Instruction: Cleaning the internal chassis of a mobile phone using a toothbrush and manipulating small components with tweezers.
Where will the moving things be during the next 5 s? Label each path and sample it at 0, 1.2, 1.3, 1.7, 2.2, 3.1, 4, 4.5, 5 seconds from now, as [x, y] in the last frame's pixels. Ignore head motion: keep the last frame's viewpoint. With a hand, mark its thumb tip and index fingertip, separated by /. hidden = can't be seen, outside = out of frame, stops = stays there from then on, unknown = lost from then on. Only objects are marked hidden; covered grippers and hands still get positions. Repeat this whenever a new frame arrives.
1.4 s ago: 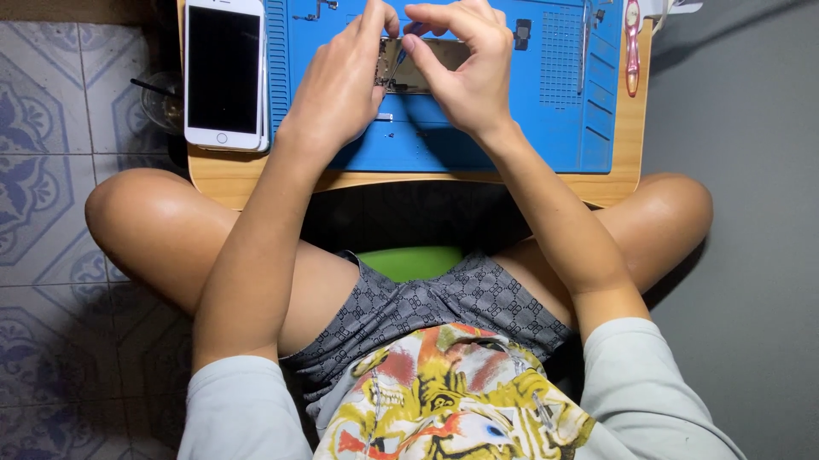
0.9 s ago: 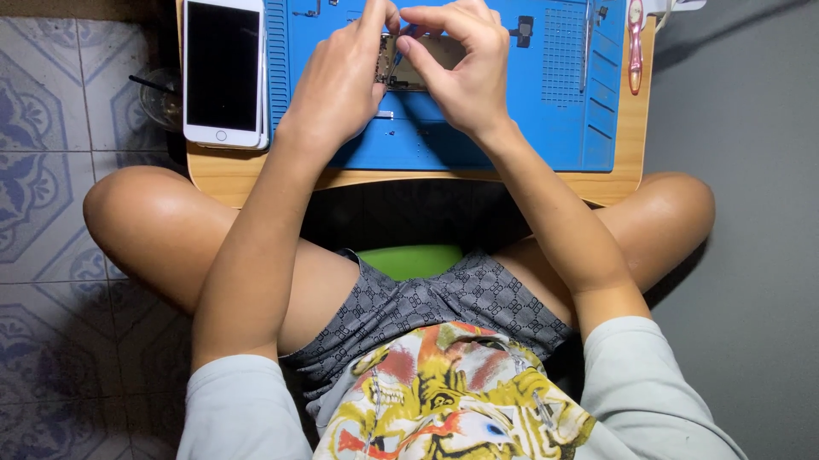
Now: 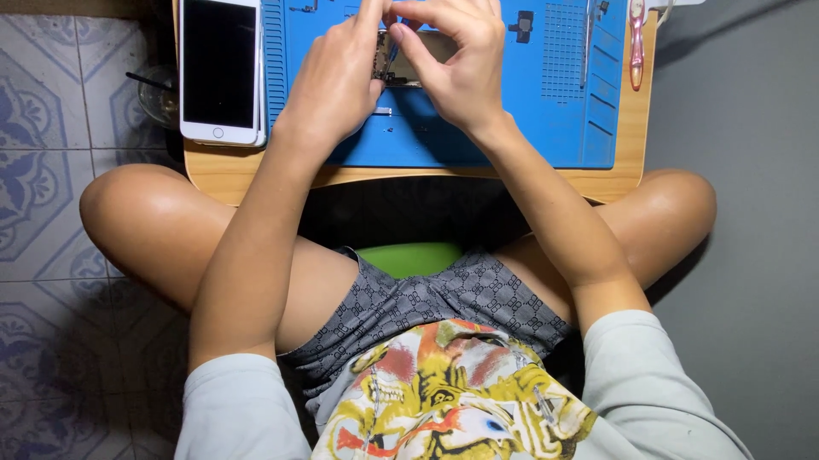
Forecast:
blue precision screwdriver: [393, 47] [391, 47] [394, 47] [407, 44] [448, 33] [501, 18] [510, 26] [514, 31] [503, 43]
open silver phone chassis: [422, 59] [422, 57] [422, 57] [425, 57] [421, 53] [423, 62] [427, 71] stops
left hand: [372, 82]/outside [362, 77]/[383, 10] [363, 79]/[382, 14] [370, 79]/[382, 17] [367, 86]/[366, 24] [372, 101]/[365, 37] [378, 95]/[373, 24] [457, 70]/[460, 56] [457, 70]/[459, 68]
right hand: [393, 28]/[389, 9] [394, 38]/[386, 12] [399, 36]/[392, 8] [416, 31]/outside [465, 17]/outside [535, 17]/outside outside [542, 23]/[554, 0] [528, 34]/[540, 18]

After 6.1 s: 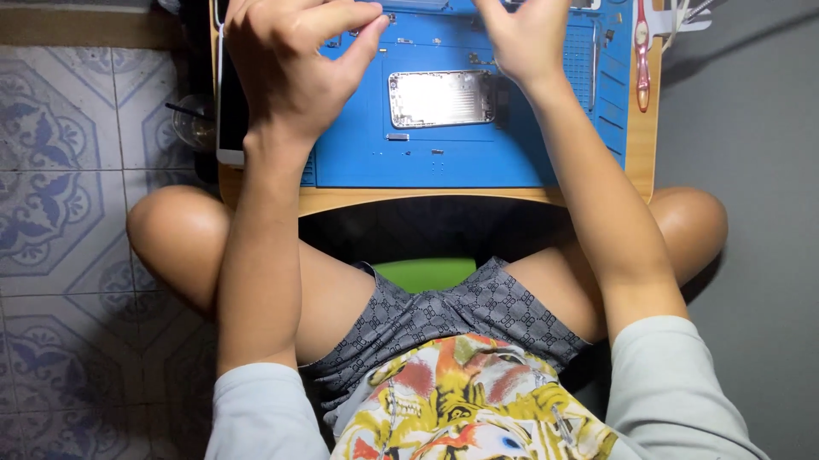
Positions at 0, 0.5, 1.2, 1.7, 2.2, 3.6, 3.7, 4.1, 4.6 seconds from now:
metal tweezers: [595, 64] [595, 64] hidden hidden [590, 42] [612, 34] stops
left hand: [383, 11]/[375, 15] outside [352, 3]/outside outside outside [372, 23]/[368, 29] [372, 24]/[368, 32] [375, 31]/[372, 35] [377, 32]/[373, 37]

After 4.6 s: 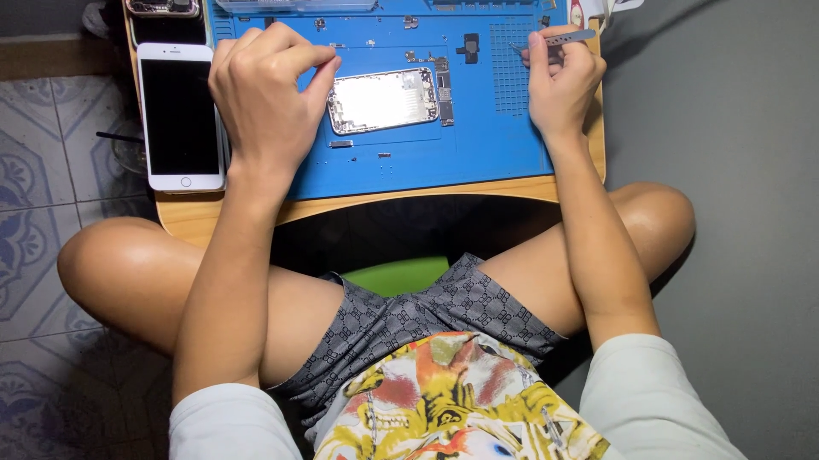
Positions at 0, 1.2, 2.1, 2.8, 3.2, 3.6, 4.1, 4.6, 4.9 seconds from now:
metal tweezers: [558, 41] [559, 38] [516, 64] [501, 87] [498, 91] [496, 91] [527, 63] [572, 24] [571, 25]
left hand: [332, 50]/[328, 55] [338, 54]/[337, 60] [411, 103]/[410, 103] [426, 119]/[426, 116] [430, 118]/[423, 122] [429, 118]/[425, 124] [400, 108]/[398, 103] [352, 113]/[344, 89] [352, 115]/[345, 88]
right hand: [534, 35]/[536, 38] [534, 31]/[535, 35] [491, 68]/[488, 63] [470, 93]/[470, 92] [461, 99]/[463, 99] [458, 102]/[460, 103] [493, 63]/[496, 65] [545, 17]/[546, 30] [543, 20]/[546, 27]

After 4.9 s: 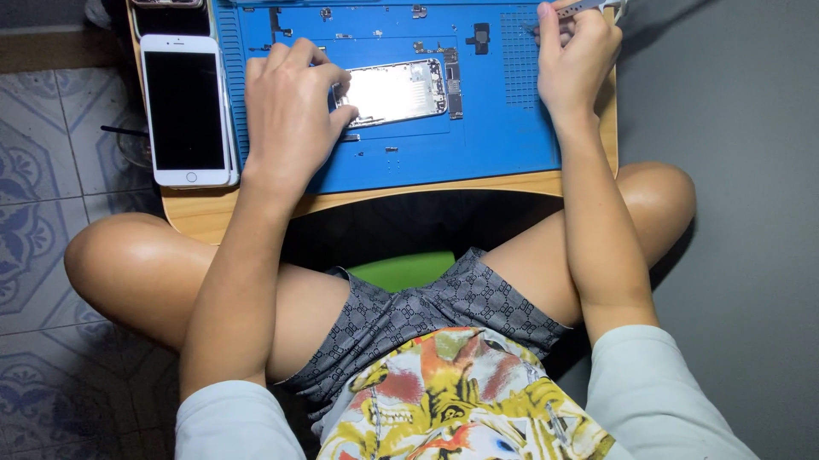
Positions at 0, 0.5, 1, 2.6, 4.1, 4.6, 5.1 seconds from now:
metal tweezers: [573, 9] [581, 6] [575, 10] [539, 31] [488, 71] [497, 65] [443, 103]
left hand: [348, 106]/[340, 78] [347, 108]/[340, 94] [349, 99]/[344, 90] [305, 35]/[294, 35] [260, 25]/[251, 28] [361, 122]/[347, 109] [349, 106]/[347, 97]
right hand: [544, 4]/[547, 12] outside/[551, 5] outside/[548, 8] [506, 20]/[507, 27] [455, 65]/[457, 63] [464, 58]/[466, 56] [411, 102]/[415, 102]

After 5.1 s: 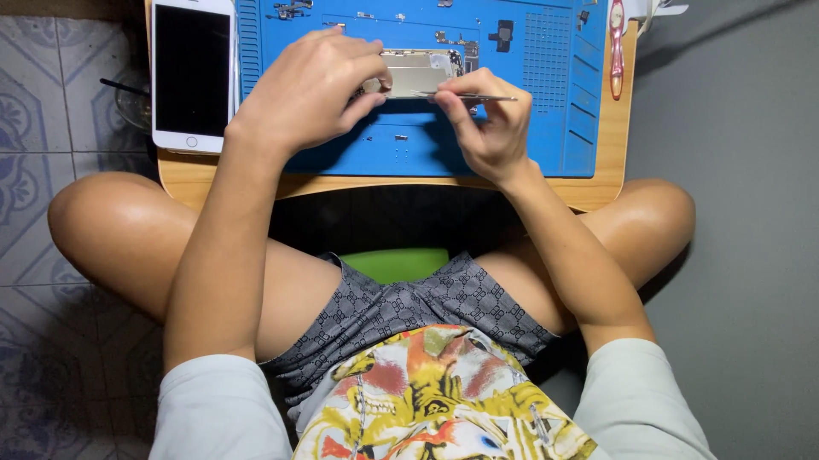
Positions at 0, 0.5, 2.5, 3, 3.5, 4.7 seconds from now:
metal tweezers: [470, 97] [434, 110] [430, 63] [376, 22] outside [359, 23]
open silver phone chassis: [408, 74] [406, 73] [394, 85] stops
right hand: [437, 93]/[441, 93] [408, 105]/[417, 104] [405, 68]/[403, 62] outside outside [328, 27]/[326, 19]

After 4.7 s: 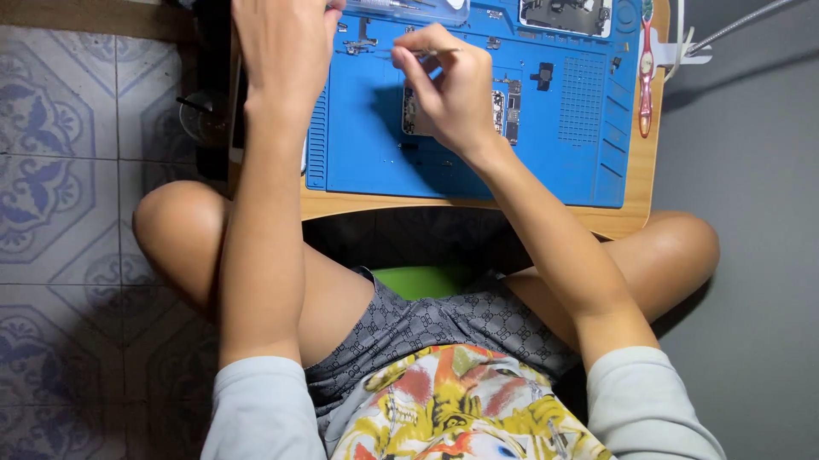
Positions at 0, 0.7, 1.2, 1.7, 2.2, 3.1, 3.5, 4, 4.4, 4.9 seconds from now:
metal tweezers: [424, 52] [531, 166] [524, 173] [524, 173] [573, 160] [596, 79] [587, 67] [586, 80] [586, 90] [586, 90]
left hand: [340, 1]/[332, 3] [345, 14]/[341, 13] [334, 12]/[332, 13] [328, 16]/[328, 20] unknown
right hand: [394, 54]/[394, 47] [501, 164]/[503, 153] [493, 171]/[495, 161] [497, 171]/[498, 161] [538, 148]/[540, 140] [598, 89]/[603, 78] [590, 75]/[595, 61] [525, 12]/[525, 7] outside outside

